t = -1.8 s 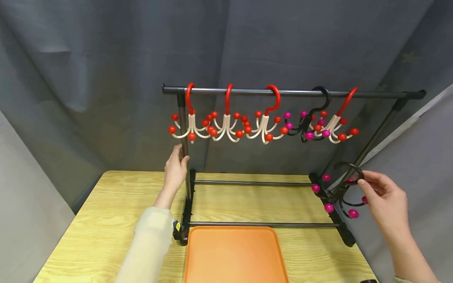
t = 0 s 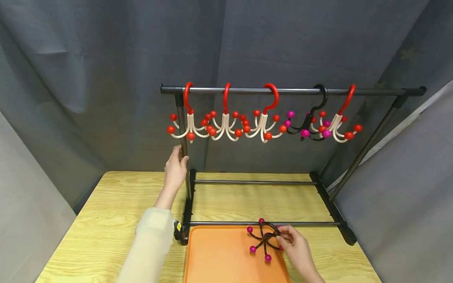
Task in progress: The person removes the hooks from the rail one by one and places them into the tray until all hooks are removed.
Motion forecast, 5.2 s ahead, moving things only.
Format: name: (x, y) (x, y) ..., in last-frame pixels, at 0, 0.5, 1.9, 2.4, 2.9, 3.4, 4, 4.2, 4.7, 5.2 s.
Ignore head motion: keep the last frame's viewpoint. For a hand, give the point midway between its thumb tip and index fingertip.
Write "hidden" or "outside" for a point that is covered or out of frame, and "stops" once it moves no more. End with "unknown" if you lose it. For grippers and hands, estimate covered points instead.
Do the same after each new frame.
red and white hook: (336, 121) (336, 121) (336, 121) (336, 121) (340, 119) (345, 116) (354, 120) (358, 126) (353, 152) (331, 177)
right hand: (281, 231) (288, 218) (350, 100) (350, 98) (352, 98) (358, 96) (368, 106) (373, 113) (367, 139) (346, 169)

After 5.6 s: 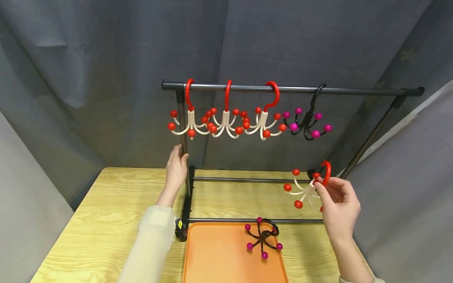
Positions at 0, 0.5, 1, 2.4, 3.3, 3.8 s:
red and white hook: (311, 188) (274, 196) (252, 208) (245, 234) stops
right hand: (324, 181) (287, 189) (264, 200) (254, 225) (262, 208) (290, 166)

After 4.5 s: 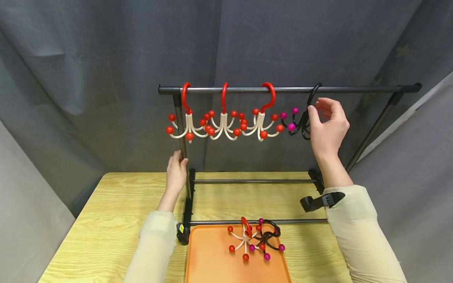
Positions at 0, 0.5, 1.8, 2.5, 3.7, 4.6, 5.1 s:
black hook with magenta balls: (304, 119) (305, 118) (312, 127) (296, 162) (238, 211) (220, 236) (217, 237)
right hand: (319, 103) (317, 99) (331, 103) (311, 145) (250, 204) (228, 228) (226, 228)

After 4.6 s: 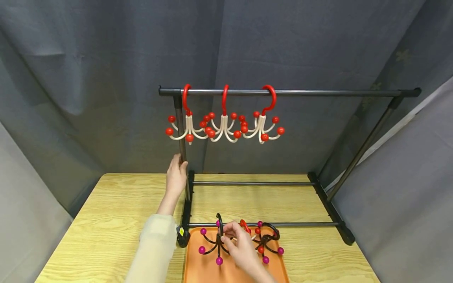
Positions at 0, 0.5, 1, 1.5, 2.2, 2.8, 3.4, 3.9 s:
right hand: (227, 230) (225, 231) (225, 234) (235, 213) (266, 148) (281, 105) (279, 102) (283, 100)

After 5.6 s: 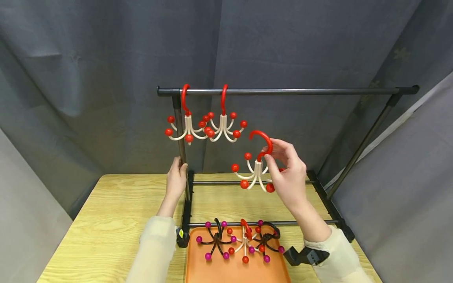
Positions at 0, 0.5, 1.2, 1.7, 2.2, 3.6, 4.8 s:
red and white hook: (258, 168) (246, 196) (235, 231) (229, 247) (221, 265) (212, 270) (212, 270)
right hand: (272, 149) (259, 175) (246, 211) (237, 232) (230, 249) (231, 242) (243, 126)

